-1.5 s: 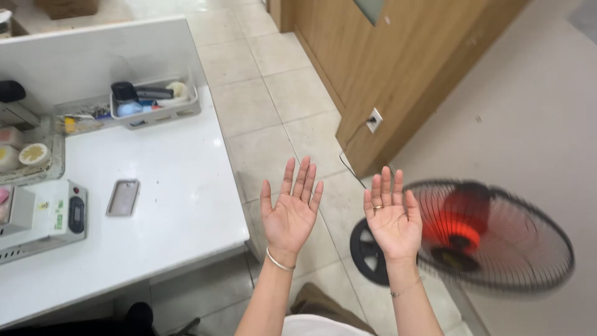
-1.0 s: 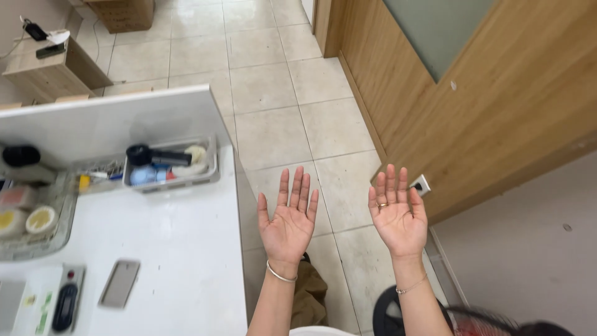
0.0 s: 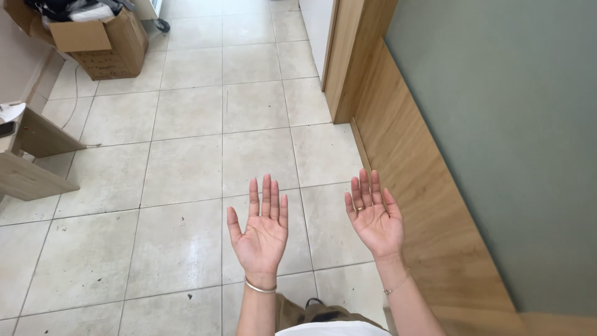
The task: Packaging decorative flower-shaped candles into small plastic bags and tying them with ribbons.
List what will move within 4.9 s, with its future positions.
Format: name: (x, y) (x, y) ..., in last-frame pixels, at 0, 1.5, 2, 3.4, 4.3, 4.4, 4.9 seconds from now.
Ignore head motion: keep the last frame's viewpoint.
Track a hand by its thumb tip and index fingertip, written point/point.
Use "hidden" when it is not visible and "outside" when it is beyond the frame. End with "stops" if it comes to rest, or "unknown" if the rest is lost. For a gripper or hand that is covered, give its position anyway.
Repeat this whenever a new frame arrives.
left hand: (229, 207)/(253, 180) outside outside outside outside outside outside
right hand: (384, 190)/(375, 171) outside outside outside outside outside outside

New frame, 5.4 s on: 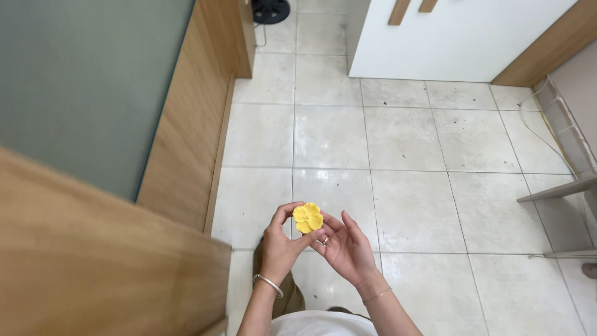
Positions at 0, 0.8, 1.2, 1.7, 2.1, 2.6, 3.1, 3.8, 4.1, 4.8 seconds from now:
yellow flower candle: (308, 217) (304, 38) outside outside outside outside outside outside outside outside
left hand: (320, 231)/(303, 206) (310, 52)/(303, 32) outside outside outside outside outside outside outside outside
right hand: (345, 213)/(316, 212) (330, 52)/(312, 47) outside outside outside outside outside outside outside outside

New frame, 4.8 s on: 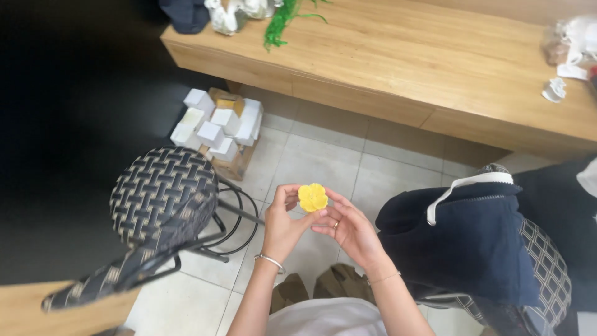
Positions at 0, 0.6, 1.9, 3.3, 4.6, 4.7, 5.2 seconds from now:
yellow flower candle: (312, 197) (328, 76) outside outside outside outside hidden
left hand: (325, 210)/(301, 188) (333, 95)/(320, 78) (320, 32)/(322, 30) (298, 49)/(299, 48) (295, 88)/(276, 94) (288, 108)/(271, 114) (230, 286)/(220, 293)
right hand: (338, 204)/(322, 189) (330, 93)/(330, 76) (341, 12)/(352, 8) (334, 19)/(345, 7) (302, 55)/(294, 64) (288, 69)/(281, 79) (252, 209)/(249, 223)

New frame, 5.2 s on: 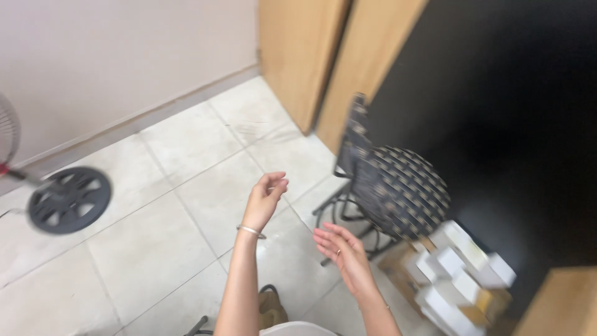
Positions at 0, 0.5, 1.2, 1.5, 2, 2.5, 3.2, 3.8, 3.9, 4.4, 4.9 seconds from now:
left hand: (284, 184)/(285, 176) (163, 169)/(163, 163) (39, 223)/(16, 252) outside outside outside outside unknown
right hand: (334, 235)/(324, 227) (238, 139)/(229, 140) (79, 145)/(74, 156) outside outside outside outside unknown

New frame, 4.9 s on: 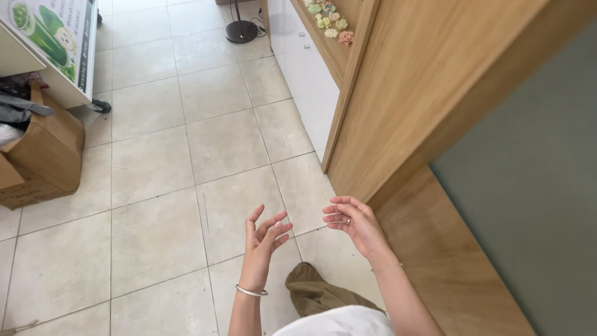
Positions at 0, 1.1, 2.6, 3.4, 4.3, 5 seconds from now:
pink rose cluster candle: (346, 38) (346, 38) (346, 40) (329, 18) (295, 82) (370, 239)
left hand: (275, 223)/(263, 205) (259, 14)/(263, 16) (291, 16)/(296, 20) (327, 11)/(330, 30) (311, 75)/(311, 94) (396, 232)/(391, 262)
right hand: (342, 205)/(333, 202) (303, 41)/(302, 42) (340, 47)/(355, 43) (320, 21)/(333, 34) (281, 88)/(297, 103) (342, 256)/(361, 260)

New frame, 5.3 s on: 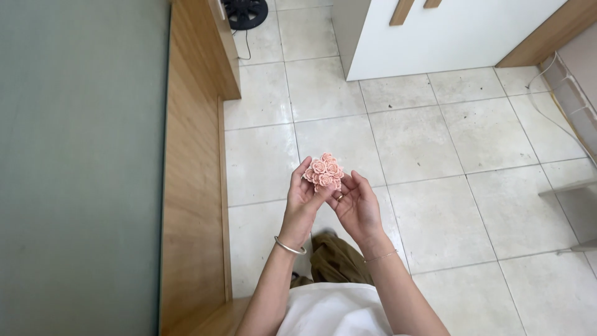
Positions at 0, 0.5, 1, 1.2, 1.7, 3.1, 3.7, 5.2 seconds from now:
pink rose cluster candle: (324, 173) (328, 21) outside outside outside outside outside outside
left hand: (326, 184)/(312, 157) (338, 37)/(321, 13) outside outside outside outside outside outside
right hand: (356, 172)/(334, 170) (354, 25)/(337, 26) outside outside outside outside outside outside

